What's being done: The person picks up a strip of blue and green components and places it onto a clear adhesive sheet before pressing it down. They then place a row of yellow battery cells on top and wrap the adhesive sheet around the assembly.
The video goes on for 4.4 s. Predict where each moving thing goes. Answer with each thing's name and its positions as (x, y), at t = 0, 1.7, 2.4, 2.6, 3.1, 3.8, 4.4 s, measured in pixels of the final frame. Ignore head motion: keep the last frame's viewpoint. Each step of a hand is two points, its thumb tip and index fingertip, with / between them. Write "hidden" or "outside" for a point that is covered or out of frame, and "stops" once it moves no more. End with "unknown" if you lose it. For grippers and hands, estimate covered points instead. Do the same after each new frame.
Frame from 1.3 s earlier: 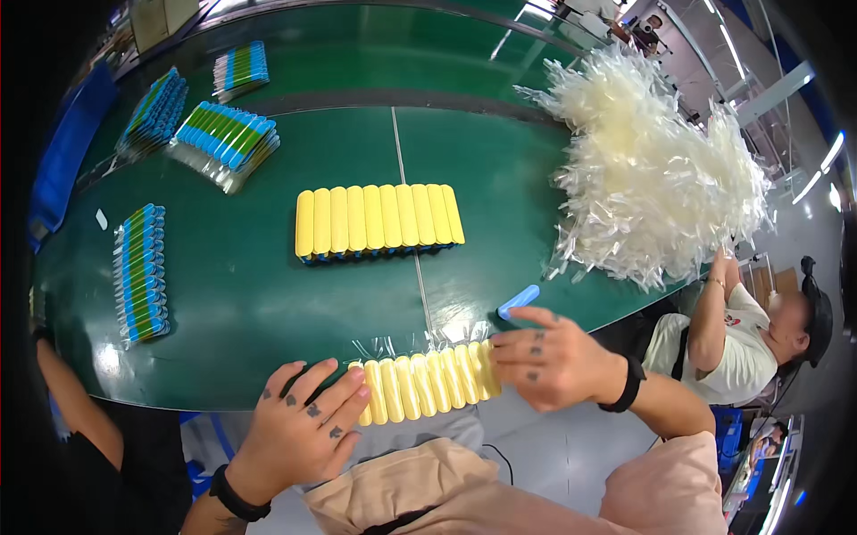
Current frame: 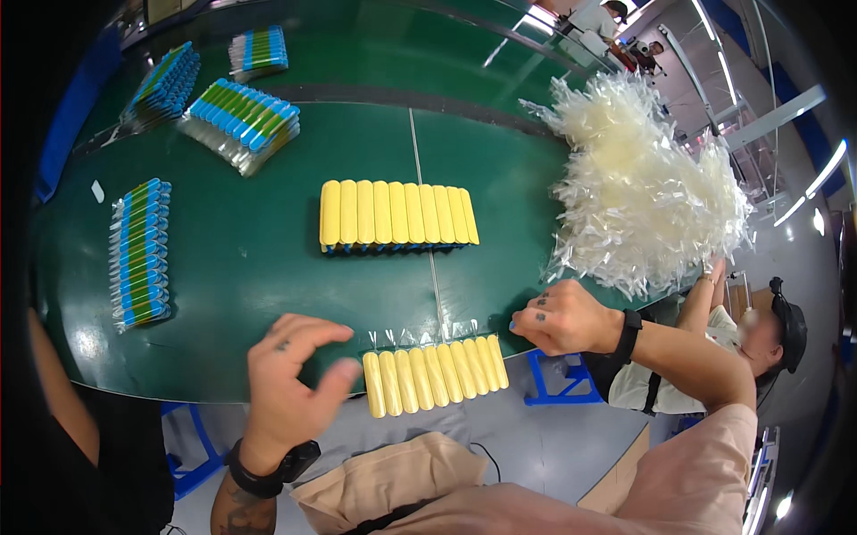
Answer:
yellow-backed blue and green strip: (435, 376) (388, 341) (402, 334) (403, 334) (409, 328) (418, 333) (427, 335)
small blue stick tool: (514, 325) (534, 303) stops
left hand: (340, 357)/(335, 327) (386, 323)/(375, 331) (381, 325)/(370, 337) (380, 324)/(371, 336) (382, 323)/(373, 333) (385, 327)/(375, 336) (385, 333)/(375, 342)
right hand: (524, 327)/(527, 324) (400, 353)/(398, 330) (425, 345)/(429, 321) (425, 346)/(425, 323) (442, 339)/(441, 318) (449, 344)/(450, 323) (466, 342)/(472, 317)

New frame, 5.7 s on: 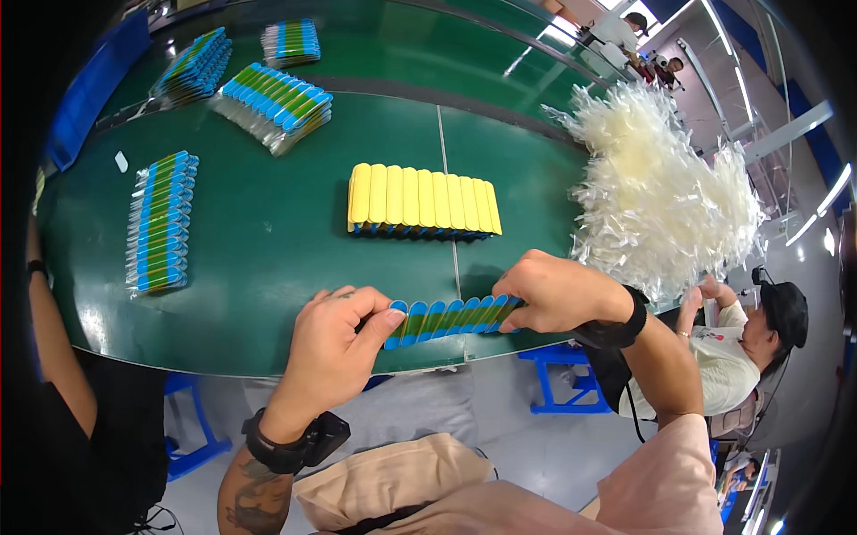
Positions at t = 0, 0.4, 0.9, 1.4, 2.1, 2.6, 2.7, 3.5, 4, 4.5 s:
yellow-backed blue and green strip: (451, 320) (447, 320) (450, 337) (445, 337) (465, 498) (421, 199) (416, 200) (431, 197) stops
clear plastic film: hidden hidden hidden hidden (440, 337) (440, 337) (440, 337) (403, 339) (407, 330) (734, 244)
left hand: (397, 314)/(384, 325) (395, 314)/(385, 324) (390, 312)/(394, 302) (388, 353)/(406, 327) (397, 501)/(415, 494) (355, 191)/(353, 161) (342, 208)/(334, 168) (343, 308)/(349, 287) (345, 306)/(345, 286) (347, 315)/(348, 292)
right hand: (506, 328)/(502, 309) (479, 328)/(490, 308) (436, 323)/(481, 316) (484, 361)/(489, 316) (550, 471)/(538, 465) (485, 196)/(483, 170) (490, 208)/(493, 175) (428, 356)/(421, 340) (397, 364)/(408, 311) (760, 203)/(746, 211)

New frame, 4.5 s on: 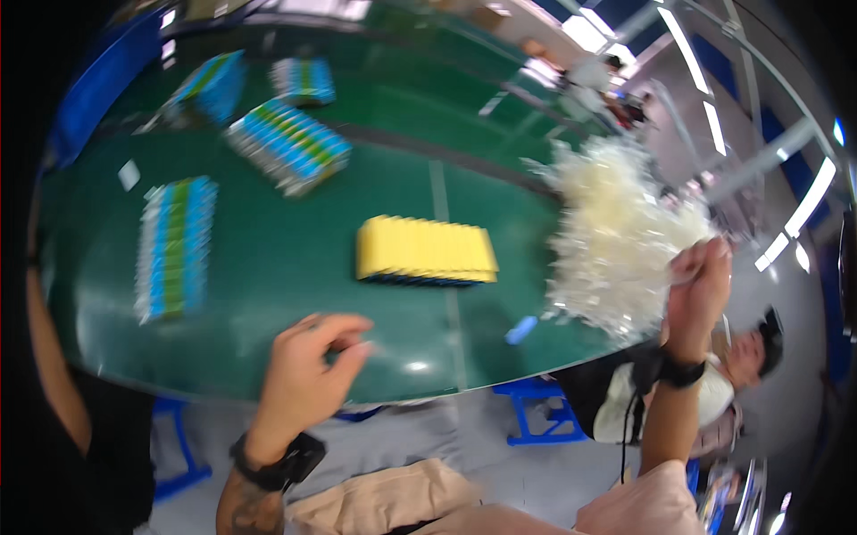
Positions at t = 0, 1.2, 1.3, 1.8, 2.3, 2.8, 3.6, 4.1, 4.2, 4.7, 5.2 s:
yellow-backed blue and green strip: (174, 247) (174, 247) (174, 247) (174, 247) (174, 247) (174, 247) (167, 249) hidden (97, 322) (451, 435) (465, 414)
left hand: (352, 352)/(353, 332) (183, 321)/(169, 285) (172, 324)/(155, 278) (167, 326)/(161, 290) (162, 320)/(159, 289) (162, 318)/(161, 289) (156, 295)/(159, 285) unknown
right hand: (705, 238)/(692, 247) (407, 419)/(375, 351) (337, 416)/(299, 348) (241, 385)/(202, 309) (240, 381)/(195, 310) (241, 382)/(199, 314) (217, 372)/(186, 302) (227, 431)/(195, 342) (281, 494)/(241, 396) (487, 478)/(489, 463) (532, 399)/(524, 392)

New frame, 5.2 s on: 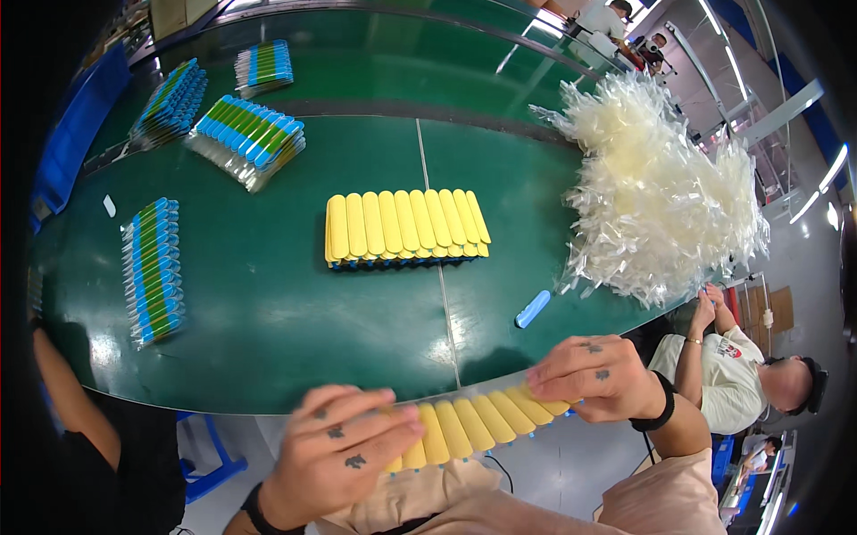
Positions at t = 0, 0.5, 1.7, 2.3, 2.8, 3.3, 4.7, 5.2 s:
yellow-backed blue and green strip: (462, 425) (448, 393) (444, 395) (409, 356) (408, 366) (397, 354) (393, 372) (390, 374)
small blue stick tool: (533, 309) (533, 309) (522, 339) (527, 318) stops
clear plastic film: (458, 392) (443, 353) (431, 356) hidden hidden hidden hidden hidden
left hand: (393, 452)/(412, 442) (379, 438)/(383, 412) (324, 368)/(327, 352) (394, 346)/(387, 335) (390, 357)/(383, 355) (386, 352)/(377, 355) (381, 345)/(376, 356) (379, 344)/(382, 351)
right hand: (552, 401)/(540, 396) (536, 369)/(515, 357) (525, 346)/(547, 336) (408, 374)/(420, 343) (404, 369)/(420, 359) (404, 367)/(411, 355) (403, 378)/(402, 368) (406, 375)/(401, 369)

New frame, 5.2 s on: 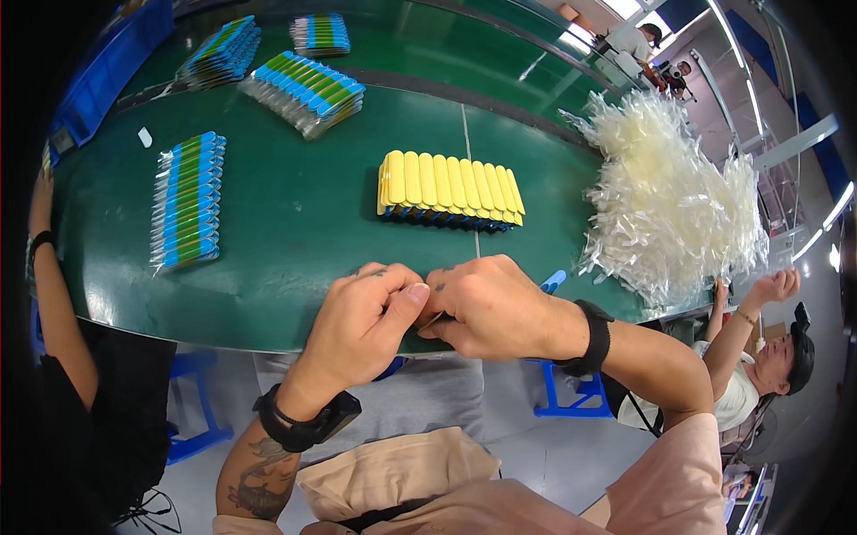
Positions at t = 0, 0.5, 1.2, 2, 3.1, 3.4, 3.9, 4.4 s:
yellow-backed blue and green strip: (428, 318) (442, 306) (460, 309) (476, 307) (479, 313) (471, 313) (474, 321) (495, 329)
left hand: (423, 286)/(418, 299) (443, 318)/(430, 307) (432, 315)/(410, 325) (431, 309)/(404, 325) (418, 309)/(397, 323) (414, 300)/(412, 292) (428, 338)/(442, 292) (433, 334)/(444, 326)
right hand: (437, 328)/(433, 321) (456, 322)/(466, 306) (468, 325)/(489, 308) (485, 310)/(525, 296) (532, 325)/(532, 313) (497, 292)/(509, 292) (514, 353)/(501, 297) (550, 327)/(556, 320)

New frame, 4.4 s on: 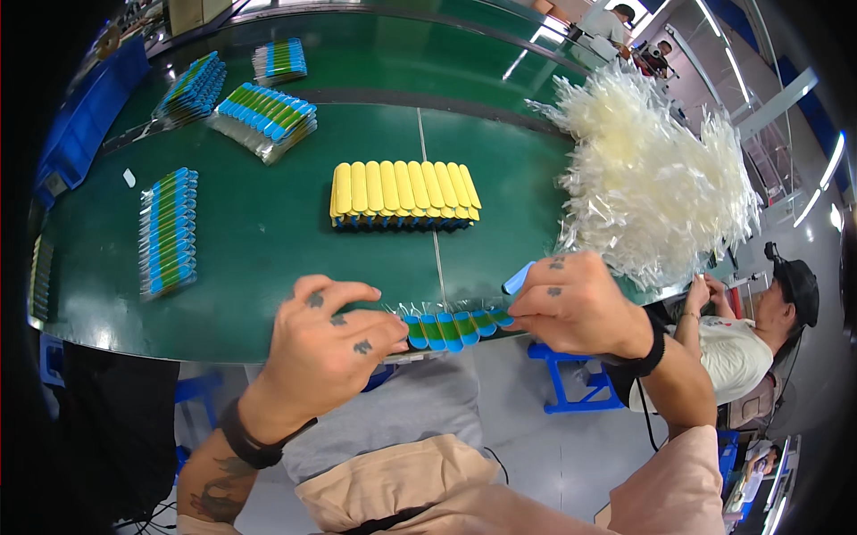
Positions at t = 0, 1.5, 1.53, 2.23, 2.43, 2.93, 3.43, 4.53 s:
yellow-backed blue and green strip: (453, 328) (401, 191) stops
clear plastic film: (445, 306) (367, 321) (358, 322) (786, 144) hidden hidden hidden hidden
left hand: (390, 337)/(399, 328) (337, 285)/(339, 249) (341, 287)/(344, 256) (350, 335)/(350, 302) (355, 334)/(352, 302) (374, 328)/(370, 302) (184, 292)/(160, 246) (173, 284)/(175, 262)
right hand: (518, 321)/(521, 313) (391, 358)/(385, 294) (380, 345)/(381, 297) unknown

